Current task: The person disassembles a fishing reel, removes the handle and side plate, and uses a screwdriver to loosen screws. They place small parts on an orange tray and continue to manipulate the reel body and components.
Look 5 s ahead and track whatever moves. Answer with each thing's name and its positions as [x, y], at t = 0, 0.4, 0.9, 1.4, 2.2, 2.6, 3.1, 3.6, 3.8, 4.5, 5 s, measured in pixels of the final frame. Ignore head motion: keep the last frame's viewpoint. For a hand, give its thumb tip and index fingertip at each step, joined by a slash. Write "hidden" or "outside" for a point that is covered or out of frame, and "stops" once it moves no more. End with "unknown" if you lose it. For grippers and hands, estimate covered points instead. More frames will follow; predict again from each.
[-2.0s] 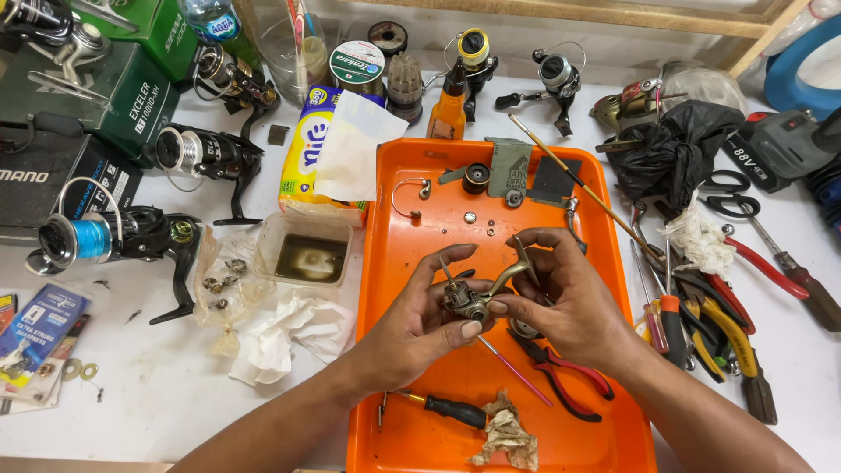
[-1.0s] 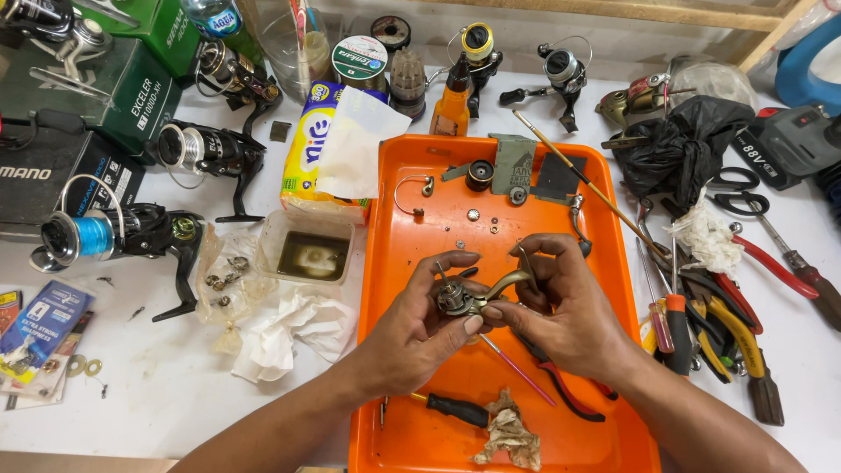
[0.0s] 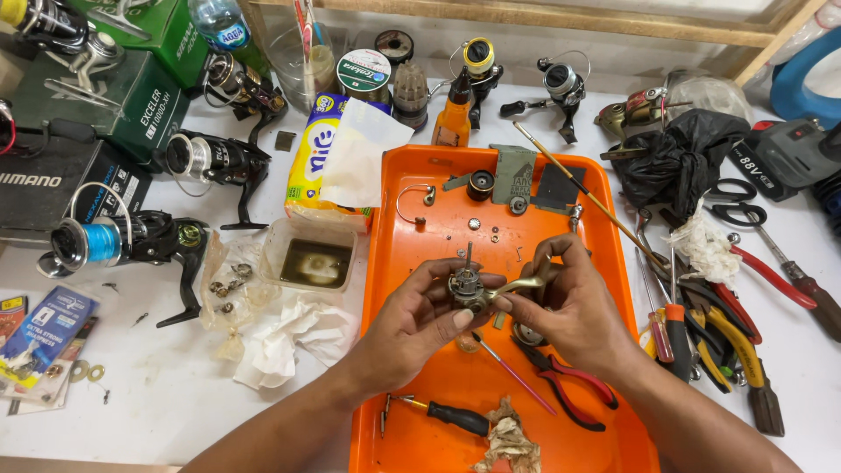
metallic fishing reel body: [470, 289] [473, 292] [471, 296] [476, 301] [474, 312] [483, 300] [482, 297] [478, 298] [478, 299] [484, 307] [486, 310]
left hand: [466, 316]/[472, 276] [470, 317]/[475, 273] [467, 311]/[476, 273] [478, 326]/[481, 282] [480, 333]/[475, 297] [481, 330]/[485, 291] [481, 326]/[483, 291] [481, 326]/[482, 295] [481, 327]/[483, 298] [469, 315]/[479, 294] [466, 318]/[477, 296]
right hand: [503, 301]/[536, 270] [491, 306]/[508, 293] [498, 306]/[507, 291] [493, 322]/[486, 288] [499, 325]/[494, 303] [505, 314]/[501, 301] [496, 315]/[498, 300] [491, 316]/[496, 302] [491, 318]/[499, 305] [519, 301]/[506, 286] [522, 298]/[506, 281]

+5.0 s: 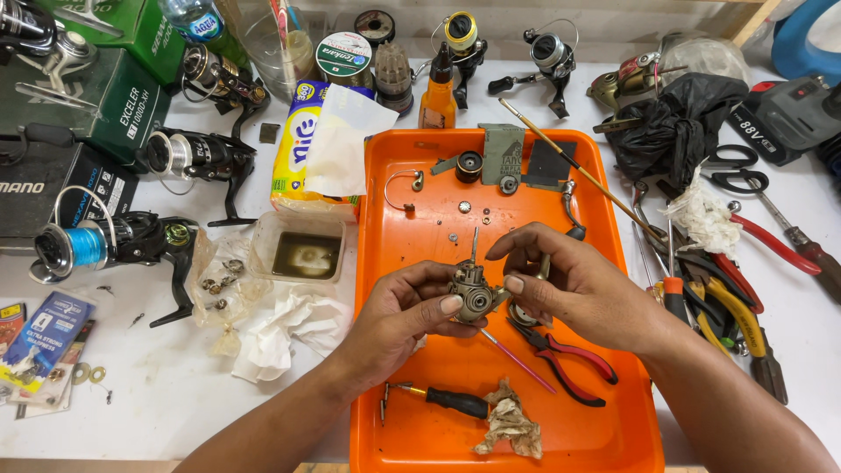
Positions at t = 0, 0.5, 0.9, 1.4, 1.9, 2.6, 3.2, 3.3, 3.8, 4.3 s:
metallic fishing reel body: [474, 293] [479, 304] [477, 303] [467, 289] [461, 293] [470, 297] [426, 276] [400, 260] [336, 237] [355, 239]
left hand: [454, 302]/[466, 279] [463, 320]/[464, 292] [462, 314]/[465, 288] [461, 312]/[461, 273] [461, 307]/[462, 275] [443, 288]/[471, 273] [439, 299]/[439, 261] [411, 278]/[410, 238] [343, 248]/[341, 217] [361, 249]/[360, 222]
right hand: [509, 279]/[494, 262] [504, 284]/[485, 268] [511, 284]/[490, 260] [517, 280]/[500, 262] [514, 295]/[501, 265] [512, 269]/[505, 221] [497, 274]/[496, 218] [495, 266]/[501, 249] [558, 226]/[551, 217] [583, 233]/[578, 228]

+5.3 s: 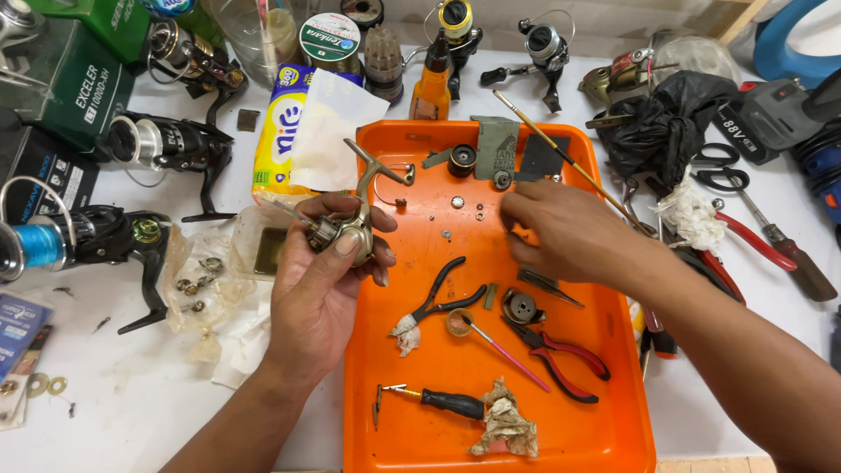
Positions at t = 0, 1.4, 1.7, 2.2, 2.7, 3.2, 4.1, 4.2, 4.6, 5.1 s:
metallic fishing reel body: [346, 234] [327, 226] [324, 225] [348, 224] [357, 225] [352, 226] [342, 227] stops
black reel spool: [461, 160] [461, 160] [461, 160] [461, 160] [461, 160] [461, 160] [481, 137] [480, 156] hidden hidden
small round gray drag knob: [502, 180] [502, 180] [502, 180] [506, 181] [516, 199] stops
gray-green printed sandpaper piece: [495, 146] [495, 146] [495, 146] [495, 146] [495, 146] [503, 119] [521, 130] [523, 132] [534, 139] [534, 139]
left hand: [351, 242]/[350, 212] [337, 238]/[334, 206] [337, 235]/[331, 206] [360, 236]/[353, 208] [369, 235]/[361, 208] [365, 237]/[357, 209] [355, 241]/[348, 210] stops
right hand: [515, 236]/[517, 227] [424, 230]/[431, 230] [413, 228]/[412, 229] [511, 177]/[498, 177] [523, 191]/[522, 197] [526, 158]/[500, 148] [480, 150]/[485, 130] [484, 170]/[480, 143] [451, 155]/[449, 155] [443, 155]/[445, 151]

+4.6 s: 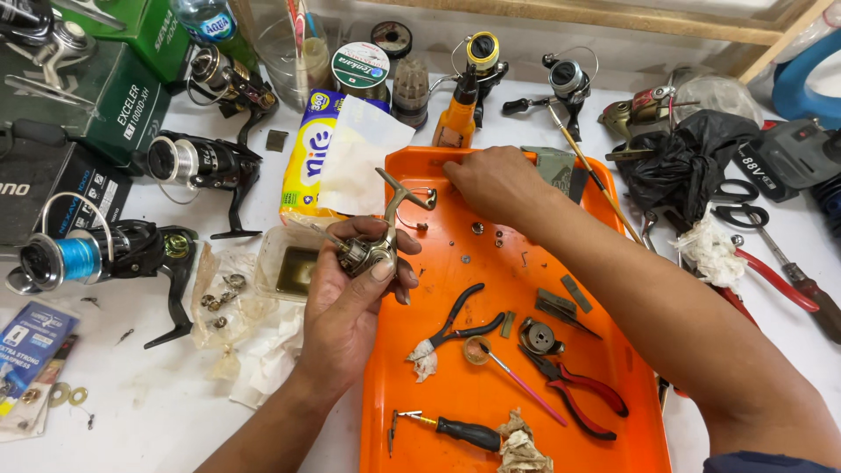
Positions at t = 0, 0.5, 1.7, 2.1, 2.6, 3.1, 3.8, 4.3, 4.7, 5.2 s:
round metal reel rotor: [539, 338] [539, 338] [539, 338] [539, 338] [539, 338] [539, 338] [539, 338] [542, 340] [602, 279] [564, 233]
black sandpaper piece: [578, 184] hidden hidden hidden [482, 185] [504, 245] [552, 206] [578, 185] stops
right hand: [473, 182]/[470, 182] [466, 182]/[467, 178] [468, 172]/[465, 176] [482, 155]/[474, 162] [487, 179]/[475, 182] [504, 239]/[491, 220] [478, 177]/[496, 179] [575, 362]/[525, 325] [615, 317]/[627, 245] [567, 260]/[583, 201]

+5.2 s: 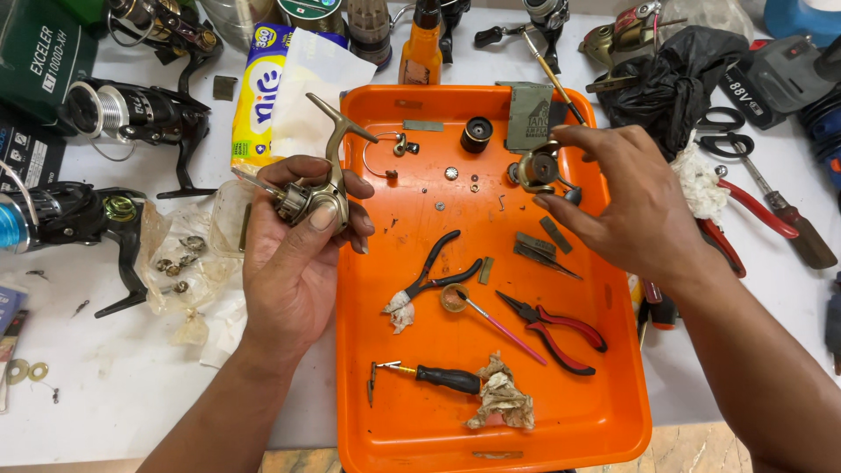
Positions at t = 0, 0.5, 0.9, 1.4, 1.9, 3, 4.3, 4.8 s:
metallic fishing reel body: [317, 204] [311, 200] [312, 202] [306, 202] [296, 202] [296, 202] [320, 205] [297, 207]
round metal reel rotor: [537, 169] [477, 213] [475, 219] [475, 219] [475, 219] [471, 200] [378, 175] [378, 175]
black-handled pliers with tissue on the tip: [419, 285] [419, 285] [419, 285] [419, 285] [419, 285] [419, 285] [417, 289] [392, 303]
left hand: [328, 213]/[319, 178] [322, 214]/[314, 177] [324, 216]/[316, 178] [316, 215]/[308, 179] [308, 216]/[303, 177] [308, 213]/[300, 177] [330, 216]/[321, 181] [310, 223]/[303, 186]
right hand: [541, 199]/[557, 131] [482, 249]/[479, 185] [533, 211]/[532, 200] [457, 181]/[454, 175] [424, 182]/[433, 182] [476, 181]/[474, 179] [439, 310]/[420, 296] [378, 309]/[396, 299]

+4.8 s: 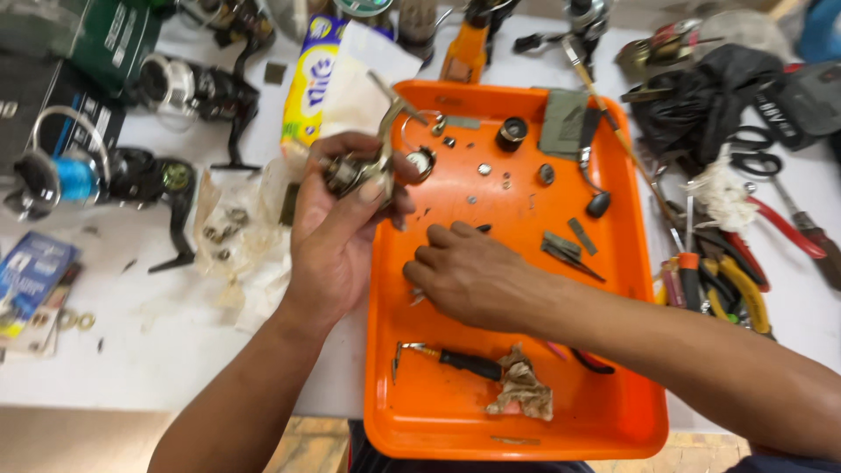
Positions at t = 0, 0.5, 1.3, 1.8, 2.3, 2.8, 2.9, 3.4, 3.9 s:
metallic fishing reel body: [364, 175] [368, 174] [377, 178] [381, 178] [382, 177] [376, 176] [376, 175] [372, 175] [379, 171]
reel crank handle with black knob: [589, 183] [589, 183] [589, 183] [611, 159] [608, 142] [594, 139] stops
gray-green printed sandpaper piece: [564, 122] [564, 122] [564, 122] [564, 122] [564, 122] [564, 122] [564, 122] [564, 122] [550, 108]
left hand: [376, 188]/[369, 156] [375, 184]/[371, 152] [385, 187]/[380, 156] [388, 189]/[382, 154] [388, 189]/[382, 154] [386, 184]/[381, 156] [386, 184]/[381, 154] [379, 183]/[378, 153] [385, 182]/[386, 152]
right hand: [412, 289]/[429, 281] [427, 268]/[440, 273] [609, 180]/[599, 165] [613, 206]/[607, 167] [610, 179]/[593, 174] [592, 195]/[608, 193] [577, 202]/[587, 197] [445, 193]/[440, 190] [531, 157]/[543, 153]

